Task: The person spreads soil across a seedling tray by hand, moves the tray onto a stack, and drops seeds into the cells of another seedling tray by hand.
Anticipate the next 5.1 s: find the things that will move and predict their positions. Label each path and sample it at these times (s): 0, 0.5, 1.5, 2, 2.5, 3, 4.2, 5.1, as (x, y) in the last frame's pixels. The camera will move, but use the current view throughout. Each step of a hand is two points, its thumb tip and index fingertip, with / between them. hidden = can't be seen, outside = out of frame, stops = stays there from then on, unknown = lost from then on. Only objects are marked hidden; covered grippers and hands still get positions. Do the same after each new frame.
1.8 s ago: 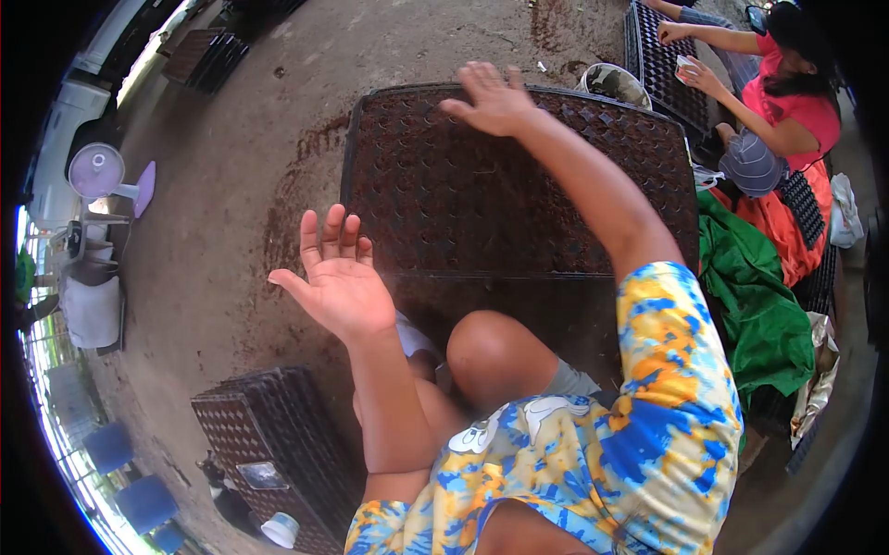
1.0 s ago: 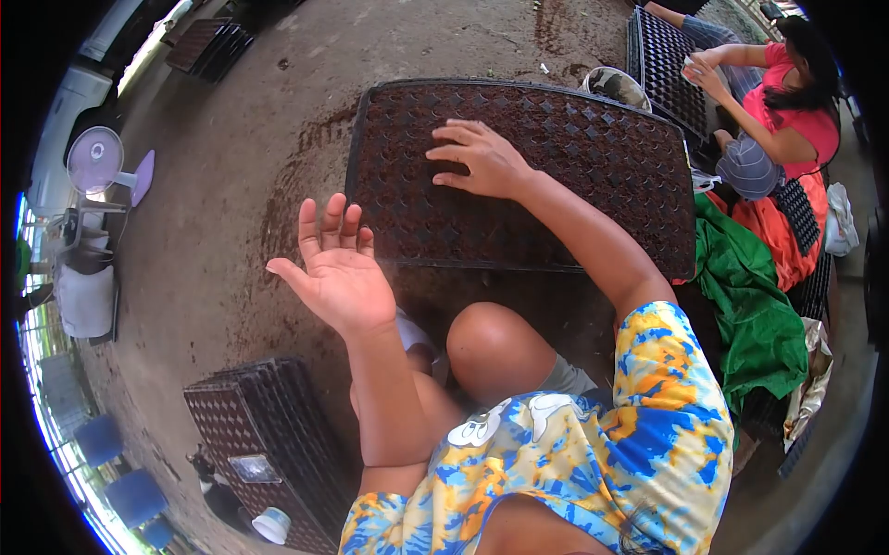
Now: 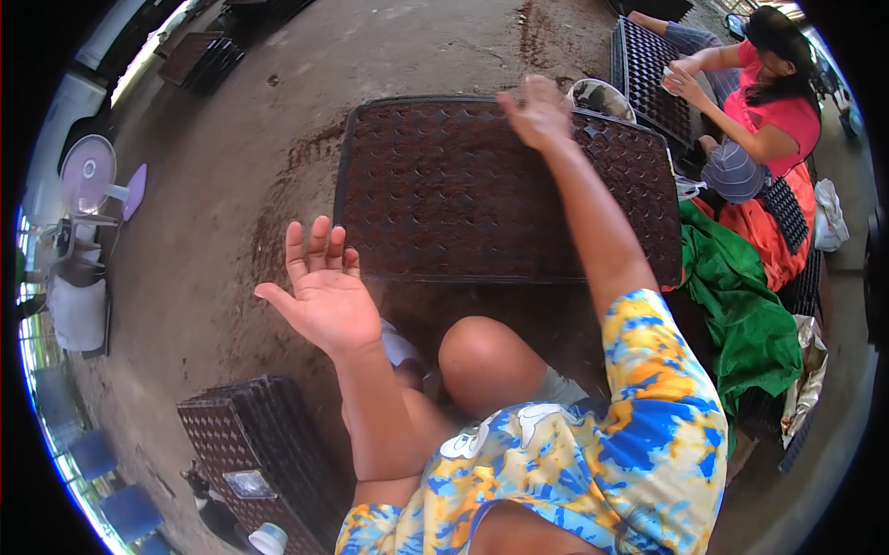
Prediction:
left hand: (255, 286)/(298, 224) (243, 298)/(283, 234) (218, 343)/(234, 276) (226, 333)/(248, 269) (234, 324)/(259, 257) (225, 309)/(257, 255) (348, 196)/(348, 196) (332, 183)/(333, 181)
right hand: (499, 97)/(533, 75) (415, 145)/(434, 101) (310, 264)/(291, 224) (459, 90)/(485, 69) (439, 81)/(460, 56) (447, 143)/(456, 107) (703, 206)/(701, 202) (730, 192)/(730, 189)

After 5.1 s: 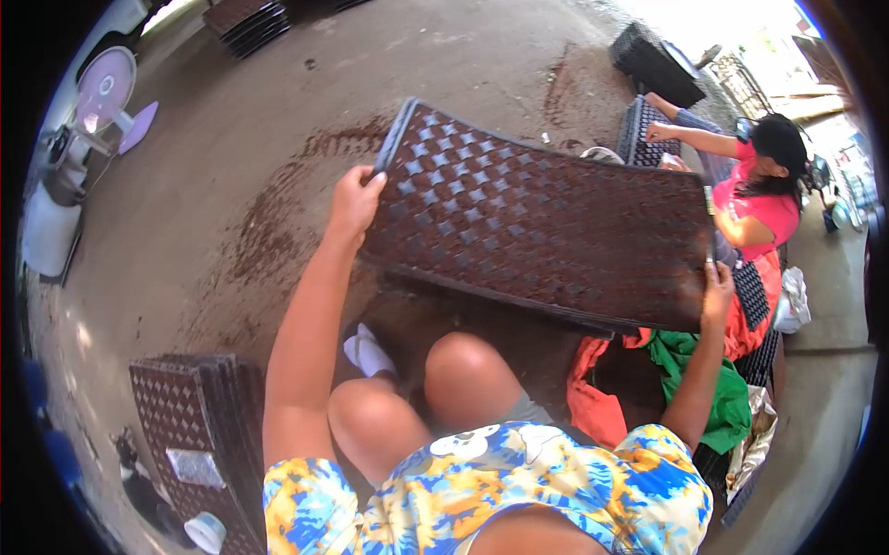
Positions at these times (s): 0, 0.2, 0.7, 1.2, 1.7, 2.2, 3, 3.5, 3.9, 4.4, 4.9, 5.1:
soil-filled black seedling tray: (542, 229) (523, 205) (289, 123) (260, 215) (276, 236) stops
left hand: (382, 175)/(380, 174) (361, 159)/(361, 159) (160, 191)/(157, 194) (187, 282)/(184, 284) (216, 313)/(213, 317) (226, 298)/(221, 314) (234, 309)/(242, 301) (253, 316)/(253, 314) (216, 427)/(217, 426) (210, 423)/(214, 425) (313, 308)/(310, 296) (346, 278)/(343, 262)
right hand: (709, 263)/(708, 261) (719, 239)/(718, 235) (433, 30)/(451, 25) (323, 129)/(332, 124) (352, 159)/(360, 155) (330, 161)/(349, 147) (308, 222)/(321, 199) (238, 245)/(238, 223) (438, 191)/(438, 161) (466, 196)/(470, 166) (578, 235)/(587, 221) (546, 327)/(548, 321)

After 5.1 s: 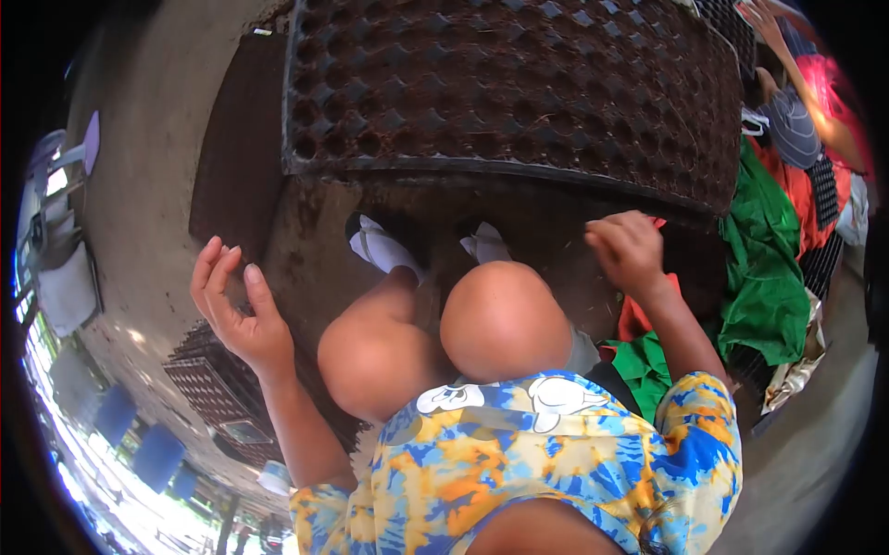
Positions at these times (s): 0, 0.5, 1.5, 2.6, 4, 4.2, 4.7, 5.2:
left hand: (248, 267)/(235, 250) outside (488, 33)/outside unknown
right hand: (591, 231)/(595, 223) (446, 152)/(453, 140) (764, 174)/(774, 164) (741, 99)/(739, 87) (744, 199)/(744, 187) (730, 212)/(731, 200) (722, 182)/(723, 172) (728, 131)/(726, 118)

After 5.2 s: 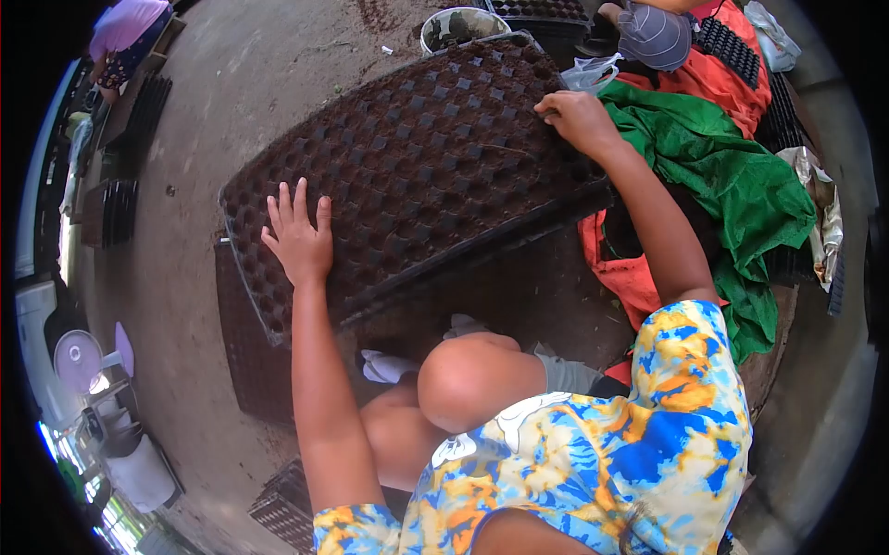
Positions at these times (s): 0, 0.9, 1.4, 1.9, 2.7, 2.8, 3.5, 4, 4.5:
right hand: (549, 113)/(540, 103) (510, 45)/(502, 37) (481, 47)/(472, 39) (501, 83)/(493, 76) (546, 129)/(537, 118) (542, 141)/(532, 131) (563, 189)/(556, 181) (527, 151)/(520, 144) (505, 114)/(496, 106)

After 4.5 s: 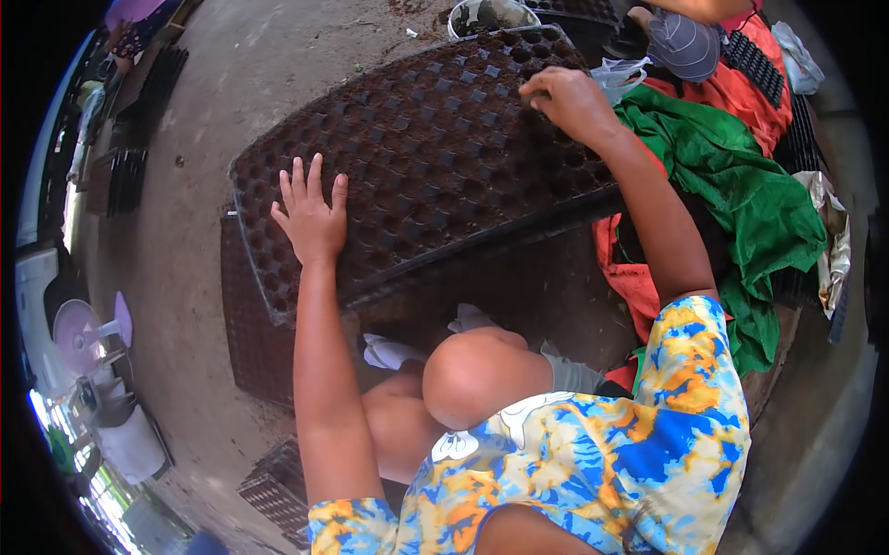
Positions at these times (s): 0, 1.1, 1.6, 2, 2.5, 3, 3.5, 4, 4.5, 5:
right hand: (534, 106)/(525, 97) (464, 46)/(461, 43) (485, 69)/(474, 63) (498, 107)/(489, 96) (522, 143)/(512, 134) (540, 184)/(529, 178) (517, 205)/(506, 203) (492, 153)/(482, 148) (470, 108)/(461, 105) (446, 64)/(436, 62)

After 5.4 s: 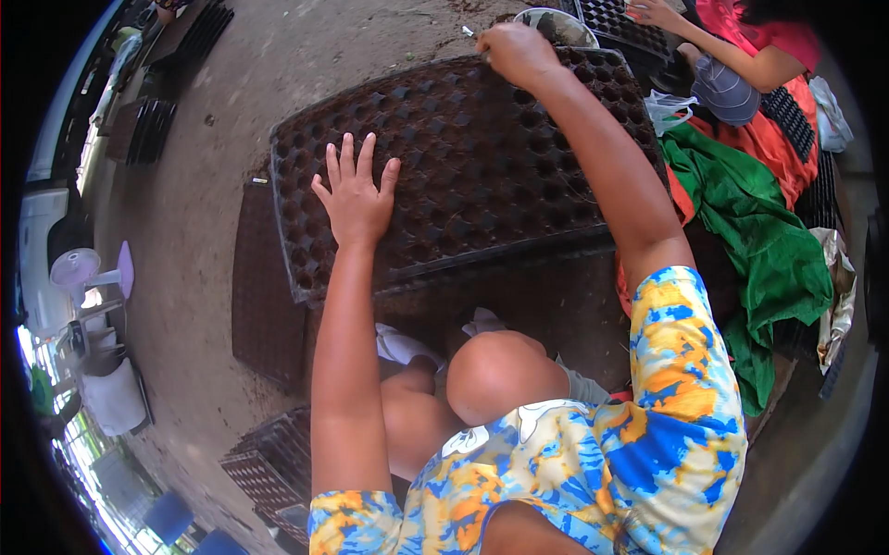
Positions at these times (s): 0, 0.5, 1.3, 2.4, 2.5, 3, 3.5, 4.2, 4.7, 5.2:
right hand: (493, 52)/(485, 48) (499, 86)/(489, 81) (525, 153)/(512, 148) (515, 240)/(498, 234) (505, 247)/(486, 239) (479, 206)/(462, 198) (458, 141)/(444, 140) (448, 80)/(438, 77) (476, 105)/(465, 99) (489, 148)/(478, 142)

